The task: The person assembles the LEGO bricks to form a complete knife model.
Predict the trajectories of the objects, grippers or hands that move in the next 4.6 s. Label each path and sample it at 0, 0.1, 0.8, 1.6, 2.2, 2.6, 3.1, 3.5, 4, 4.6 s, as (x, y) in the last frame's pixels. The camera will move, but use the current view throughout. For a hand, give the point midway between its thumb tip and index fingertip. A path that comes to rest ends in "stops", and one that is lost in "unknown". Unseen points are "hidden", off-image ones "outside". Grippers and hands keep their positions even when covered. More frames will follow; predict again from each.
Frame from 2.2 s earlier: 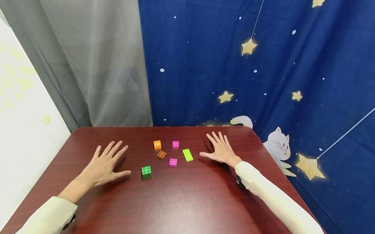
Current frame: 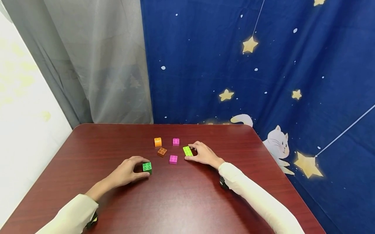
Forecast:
lime green long plate: (188, 151) (188, 151) (188, 151) (187, 150) (179, 151) (169, 154) (159, 157) (154, 159) (151, 160) (150, 161)
right hand: (184, 152) (184, 152) (183, 152) (183, 151) (174, 153) (165, 155) (154, 159) (149, 161) (146, 162) (145, 163)

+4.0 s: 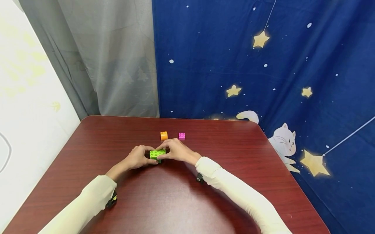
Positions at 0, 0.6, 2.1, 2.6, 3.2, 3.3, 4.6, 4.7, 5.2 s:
pink square brick: hidden hidden (179, 153) (178, 152) (174, 149) (173, 148) (158, 152) stops
right hand: (153, 155) (152, 156) (173, 153) (171, 153) (167, 149) (167, 149) (151, 153) stops

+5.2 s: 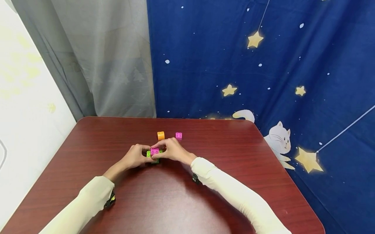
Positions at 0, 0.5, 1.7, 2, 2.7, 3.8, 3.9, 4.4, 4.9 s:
brown square plate: hidden hidden (165, 144) (166, 144) (168, 143) (158, 146) (157, 146) stops
right hand: (148, 153) (148, 154) (160, 146) (160, 146) (163, 143) (152, 147) (151, 148) (149, 149) (149, 151)

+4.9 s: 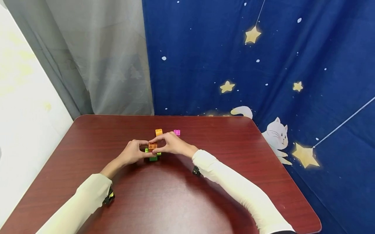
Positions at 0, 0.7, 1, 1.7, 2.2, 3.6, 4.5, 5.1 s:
pink square brick: (177, 133) (177, 133) (177, 133) (177, 133) (177, 133) (175, 137) (164, 136) (158, 138)
right hand: (147, 149) (147, 149) (146, 149) (164, 138) (174, 133) (169, 138) (157, 137) (152, 139)

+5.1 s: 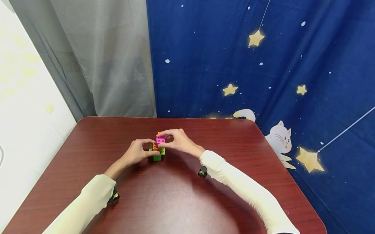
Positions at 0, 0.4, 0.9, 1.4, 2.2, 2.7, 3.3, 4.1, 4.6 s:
orange curved brick: (160, 133) (160, 133) (160, 133) (160, 133) (160, 133) (160, 133) (161, 135) (164, 138) (170, 144)
right hand: (155, 142) (152, 143) (151, 144) (151, 144) (150, 144) (153, 142) (160, 136) (160, 137) (166, 143)

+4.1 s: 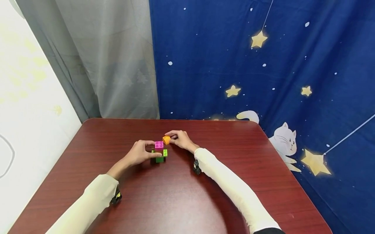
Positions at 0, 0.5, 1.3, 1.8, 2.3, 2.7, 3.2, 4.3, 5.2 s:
orange curved brick: (166, 140) (172, 146) (178, 153) (176, 145) (171, 137) (165, 137) (161, 139) (159, 142) (159, 143)
right hand: (163, 138) (169, 145) (172, 154) (171, 145) (165, 137) (159, 137) (155, 139) (153, 141) (153, 142)

